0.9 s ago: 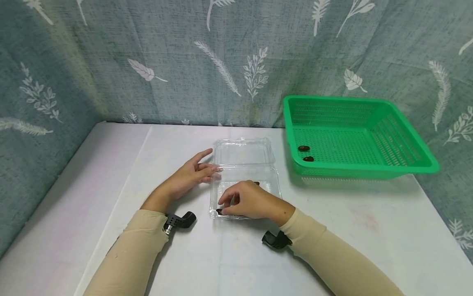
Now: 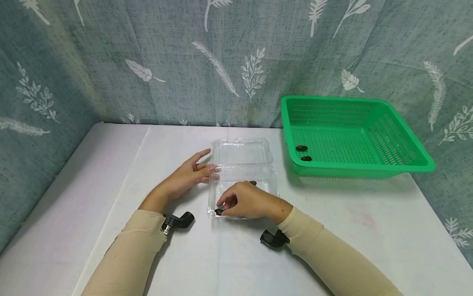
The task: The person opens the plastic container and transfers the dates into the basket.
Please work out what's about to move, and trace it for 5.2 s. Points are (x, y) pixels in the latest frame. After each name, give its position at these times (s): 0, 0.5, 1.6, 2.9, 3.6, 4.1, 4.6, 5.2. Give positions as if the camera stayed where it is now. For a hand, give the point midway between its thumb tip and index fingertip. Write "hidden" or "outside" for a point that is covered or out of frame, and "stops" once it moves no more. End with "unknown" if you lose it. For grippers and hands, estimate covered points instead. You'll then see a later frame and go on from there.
dark brown date: (220, 211) (221, 209) (225, 197) (290, 137) (308, 140) (304, 147) (305, 152) (305, 153)
left hand: (206, 159) (207, 158) (206, 158) (207, 159) (209, 165) (213, 174) stops
right hand: (215, 211) (216, 207) (221, 199) (284, 139) (301, 143) (299, 149) (297, 149) (290, 132)

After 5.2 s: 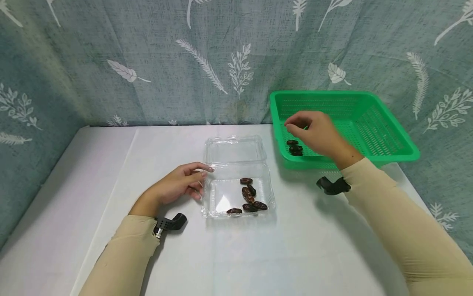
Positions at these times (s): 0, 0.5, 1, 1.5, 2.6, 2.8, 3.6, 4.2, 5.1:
dark brown date: (234, 211) (234, 211) (234, 211) (232, 211) (233, 210) (232, 204) (258, 156) (287, 132) (303, 135)
right hand: (279, 128) (247, 161) (226, 195) (225, 211) (225, 210) (225, 204) (252, 158) (279, 133) (295, 136)

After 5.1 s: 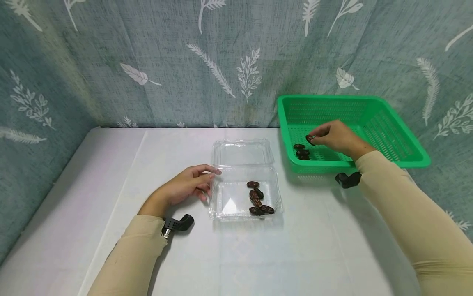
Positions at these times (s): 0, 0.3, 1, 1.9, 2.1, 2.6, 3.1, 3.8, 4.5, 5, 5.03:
dark brown date: (310, 139) (310, 142) (316, 151) stops
right hand: (303, 139) (302, 142) (305, 145) (287, 136) (278, 146) (258, 173) (246, 188) (244, 189) (247, 192) (251, 195) (251, 196)

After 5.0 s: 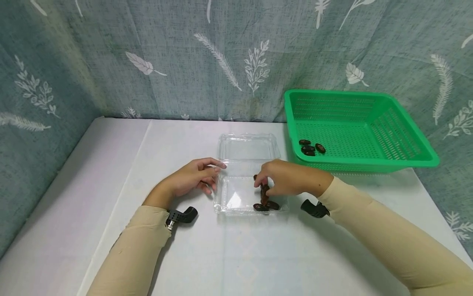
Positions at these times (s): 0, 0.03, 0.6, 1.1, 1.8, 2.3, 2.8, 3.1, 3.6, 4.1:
reddish brown date: (265, 193) (265, 193) (267, 191) (276, 165) (311, 137) (319, 134) (313, 143) (314, 145) (312, 150) (312, 150)
right hand: (255, 190) (256, 191) (260, 190) (271, 166) (305, 137) (312, 134) (307, 142) (307, 143) (309, 134) (298, 130)

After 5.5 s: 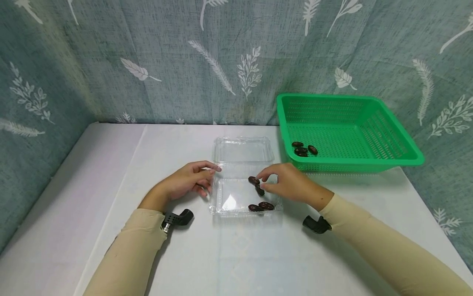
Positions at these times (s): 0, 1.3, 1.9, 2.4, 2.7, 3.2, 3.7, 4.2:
blackish date: (259, 190) (259, 191) (266, 180) (280, 164) (296, 145) (310, 136) (311, 146) (312, 151)
right hand: (252, 182) (251, 189) (258, 179) (274, 166) (288, 147) (302, 137) (302, 143) (303, 145)

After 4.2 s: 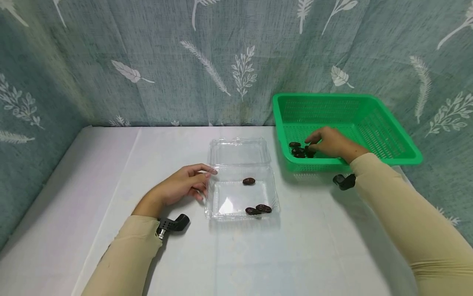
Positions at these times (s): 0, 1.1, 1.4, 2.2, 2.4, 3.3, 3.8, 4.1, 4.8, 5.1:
dark brown date: (249, 181) (249, 181) (249, 181) (248, 181) (248, 181) (249, 185) (249, 185) (246, 185) (257, 169) (287, 147)
right hand: (300, 145) (258, 162) (244, 173) (242, 178) (242, 178) (242, 186) (243, 188) (240, 187) (253, 172) (280, 152)

